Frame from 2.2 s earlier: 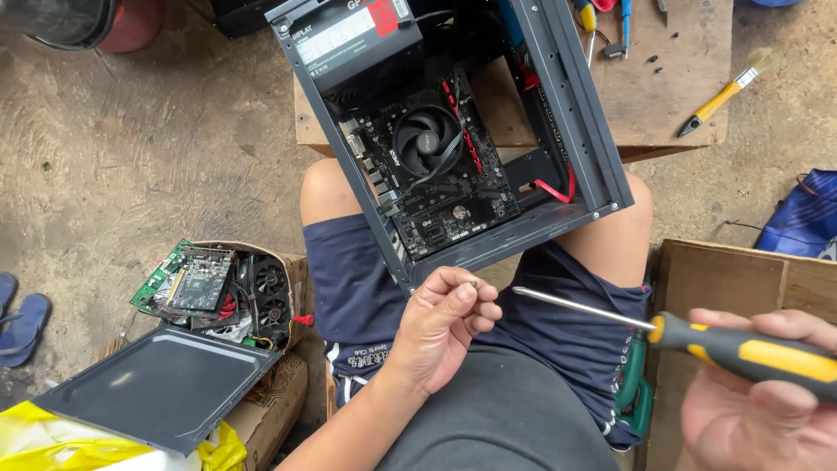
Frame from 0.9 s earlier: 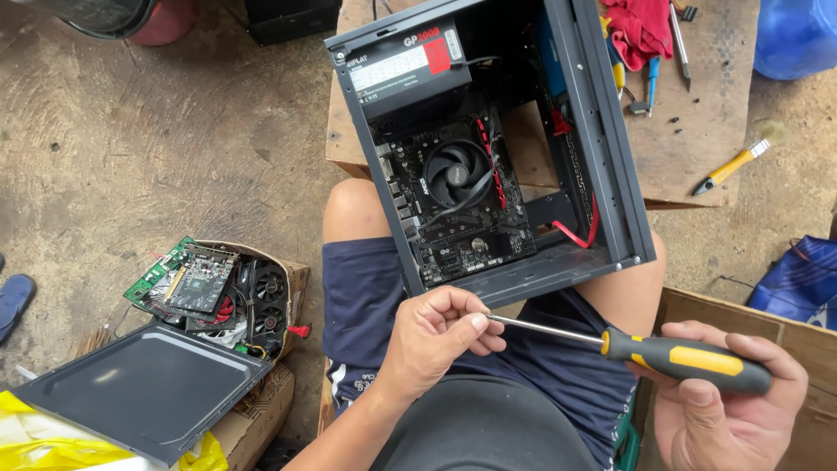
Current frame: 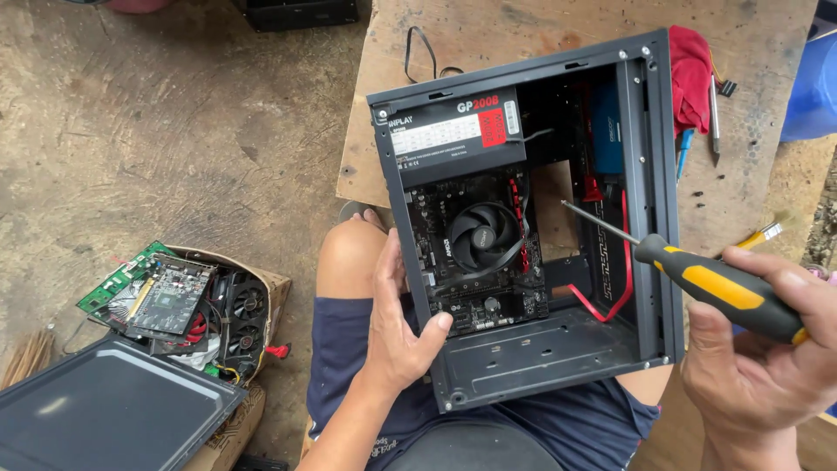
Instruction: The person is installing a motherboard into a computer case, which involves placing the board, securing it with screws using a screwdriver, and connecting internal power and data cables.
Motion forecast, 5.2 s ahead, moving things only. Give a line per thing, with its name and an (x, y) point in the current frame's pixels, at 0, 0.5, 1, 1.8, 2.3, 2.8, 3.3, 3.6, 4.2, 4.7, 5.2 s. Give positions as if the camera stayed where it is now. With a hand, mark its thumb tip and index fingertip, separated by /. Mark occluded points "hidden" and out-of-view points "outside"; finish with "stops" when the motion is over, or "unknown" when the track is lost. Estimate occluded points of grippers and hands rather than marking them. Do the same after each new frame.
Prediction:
black and yellow screwdriver: (674, 262) (591, 183) (568, 169) (559, 172) (555, 179) (551, 184) (550, 181) (541, 183) (531, 184) (533, 180) (541, 177)
open black computer case with motherboard: (530, 220) (525, 208) (521, 205) (520, 213) (526, 225) (517, 222) stops
small screw: (564, 203) (538, 162) hidden hidden hidden hidden hidden hidden hidden hidden hidden
left hand: (447, 315)/(396, 233) (443, 301)/(396, 223) (441, 300)/(394, 221) (408, 307)/(386, 229) (390, 234)/(413, 207) (377, 231)/(359, 233) (383, 234)/(405, 223) (380, 233)/(347, 238) (381, 233)/(365, 231) (381, 233)/(365, 230) (381, 230)/(401, 215)
right hand: (701, 301)/(789, 278) (596, 211)/(644, 172) (573, 190)/(606, 142) (577, 187)/(590, 152) (561, 183)/(590, 146) (558, 190)/(578, 156) (562, 181)/(581, 156) (555, 185)/(576, 153) (542, 174)/(580, 161) (554, 174)/(574, 155) (554, 179)/(576, 150)

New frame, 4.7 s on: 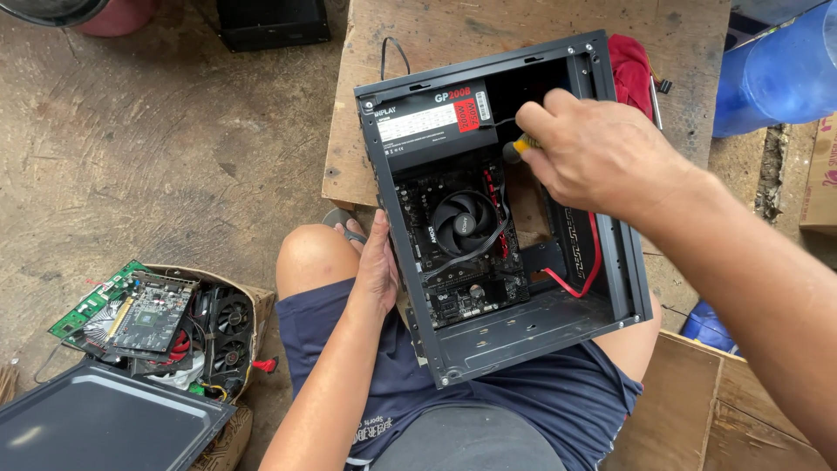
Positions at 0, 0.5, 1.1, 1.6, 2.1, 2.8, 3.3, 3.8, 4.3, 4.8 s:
black and yellow screwdriver: (518, 149) (524, 147) (519, 153) (520, 145) (662, 181) (693, 187) (659, 161) outside outside (609, 469)
small screw: hidden hidden hidden hidden hidden hidden hidden hidden outside (508, 455)
left hand: (375, 218)/(355, 224) (375, 214)/(390, 206) (375, 213)/(382, 206) (374, 213)/(390, 204) (392, 209)/(369, 220) (350, 290)/(343, 245) (320, 294)/(324, 252) (552, 456)/(551, 439) outside (500, 459)/(504, 451)
right hand: (537, 141)/(553, 124) (536, 147)/(553, 121) (530, 158)/(537, 135) (525, 149)/(529, 128) (686, 206)/(695, 168) (687, 189)/(684, 185) (657, 163)/(664, 158) (609, 454)/(615, 442) outside outside

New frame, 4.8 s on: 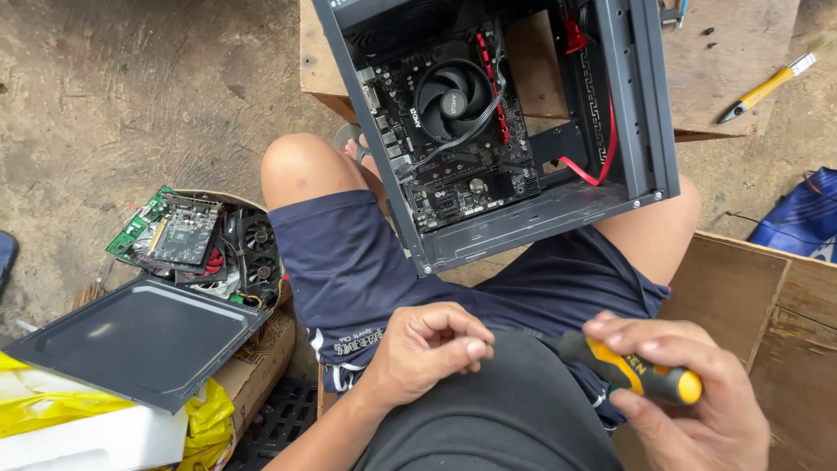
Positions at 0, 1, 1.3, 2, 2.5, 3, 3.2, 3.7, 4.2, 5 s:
black and yellow screwdriver: (595, 353) (638, 349) (630, 343) (459, 205) (449, 200) (449, 200) (446, 201) (445, 201) (421, 198) hidden
small screw: (488, 344) (476, 321) (463, 303) (420, 192) (414, 186) hidden hidden hidden hidden hidden
left hand: (479, 348)/(485, 342) (469, 324)/(476, 312) (428, 308)/(451, 293) (383, 193)/(399, 182) (384, 183)/(403, 183) (383, 185)/(401, 183) (383, 184)/(400, 182) (381, 183)/(398, 180) (379, 185)/(397, 180) (373, 186)/(390, 179)
right hand: (612, 405)/(644, 357) (721, 393)/(773, 338) (708, 390)/(771, 342) (457, 219)/(465, 185) (445, 215)/(447, 180) (444, 216)/(444, 180) (439, 216)/(437, 183) (440, 220)/(438, 184) (405, 218)/(404, 197) (395, 201)/(384, 176)

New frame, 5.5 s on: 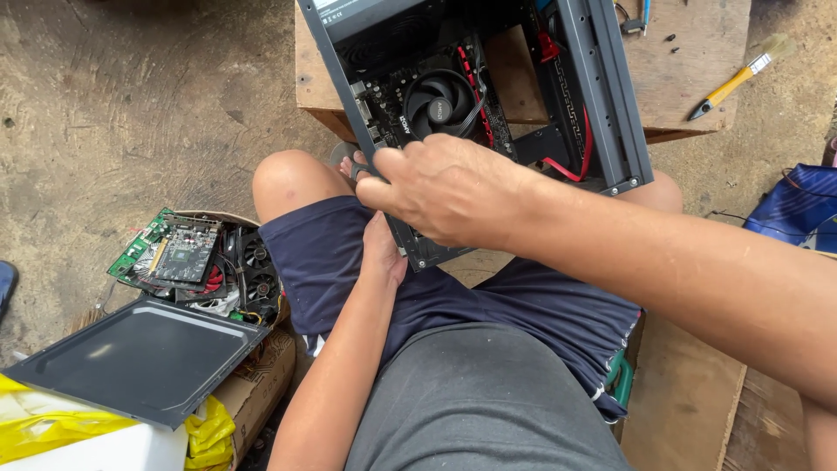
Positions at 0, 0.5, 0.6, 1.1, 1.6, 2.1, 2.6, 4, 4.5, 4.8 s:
black and yellow screwdriver: hidden hidden hidden hidden hidden hidden hidden (715, 79) (737, 71) (753, 65)
open black computer case with motherboard: (473, 92) (473, 92) (470, 93) (470, 93) (472, 93) (470, 94) (472, 94) (420, 98) (463, 82) (463, 82)
left hand: (365, 195)/(380, 186) (362, 196)/(377, 186) (362, 196)/(376, 186) (358, 197)/(372, 186) (355, 199)/(367, 186) (352, 201)/(364, 187) (349, 202)/(360, 188) (345, 228)/(344, 206) (327, 218)/(313, 185) (409, 244)/(408, 227)
right hand: (395, 199)/(387, 183) (392, 196)/(391, 172) (389, 192)/(383, 170) (389, 188)/(383, 170) (391, 185)/(386, 167) (386, 197)/(402, 172) (397, 203)/(404, 184) (716, 17)/(709, 18) outside (725, 31)/(737, 24)

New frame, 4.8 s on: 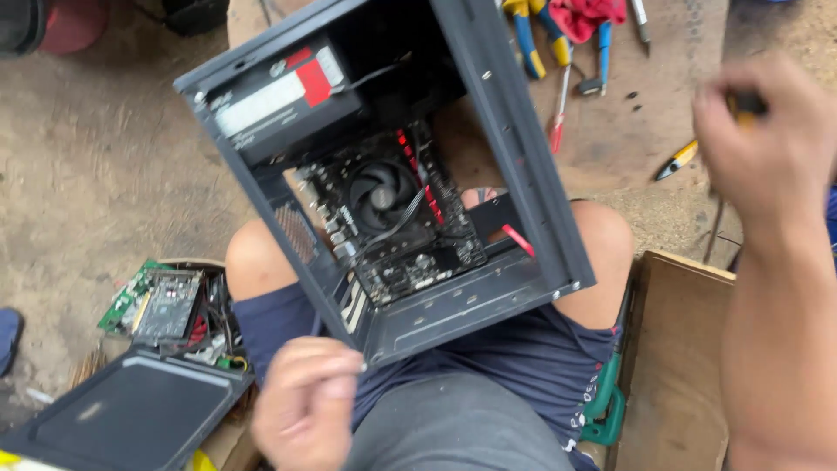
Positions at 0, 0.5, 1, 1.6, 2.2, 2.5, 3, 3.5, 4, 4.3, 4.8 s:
black and yellow screwdriver: (732, 144) (677, 314) outside outside outside outside (608, 419) (521, 352) (495, 300) (488, 285) (483, 280)
open black computer case with motherboard: (390, 164) (390, 164) (390, 164) (390, 164) (390, 164) (390, 164) (390, 164) (411, 209) (415, 204) stops
small screw: hidden outside outside (425, 410) (416, 427) (407, 427) (449, 333) (446, 309) (430, 266) (430, 256) (427, 256)
left hand: (348, 377)/(344, 365) outside outside (415, 419)/(425, 403) (410, 437)/(417, 421) (404, 437)/(410, 423) (317, 388)/(313, 350) (317, 368)/(325, 267) (338, 353)/(336, 263) (352, 343)/(338, 263) (347, 346)/(339, 263)
right hand: (701, 103)/(713, 98) outside outside outside outside outside outside/(715, 428) (538, 378)/(575, 369) (505, 314)/(522, 307) (498, 299)/(514, 287) (493, 293)/(504, 279)

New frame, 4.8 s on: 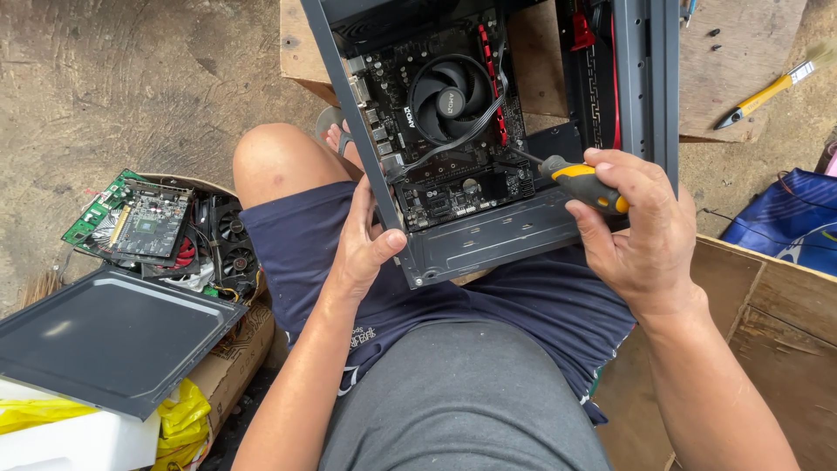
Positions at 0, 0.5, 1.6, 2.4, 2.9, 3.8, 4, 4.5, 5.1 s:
black and yellow screwdriver: (569, 174) (562, 167) (547, 171) (535, 164) (540, 164) (539, 171) (536, 169) (540, 169) (534, 165)
open black computer case with motherboard: (496, 98) (493, 96) (492, 97) (487, 95) (485, 96) (481, 97) (480, 92) stops
right hand: (569, 194)/(604, 165) (570, 190)/(598, 154) (556, 193)/(564, 168) (555, 183)/(566, 152) (555, 171)/(582, 151) (554, 188)/(562, 159) (537, 190)/(566, 148) (536, 187)/(582, 159) (541, 173)/(575, 160)

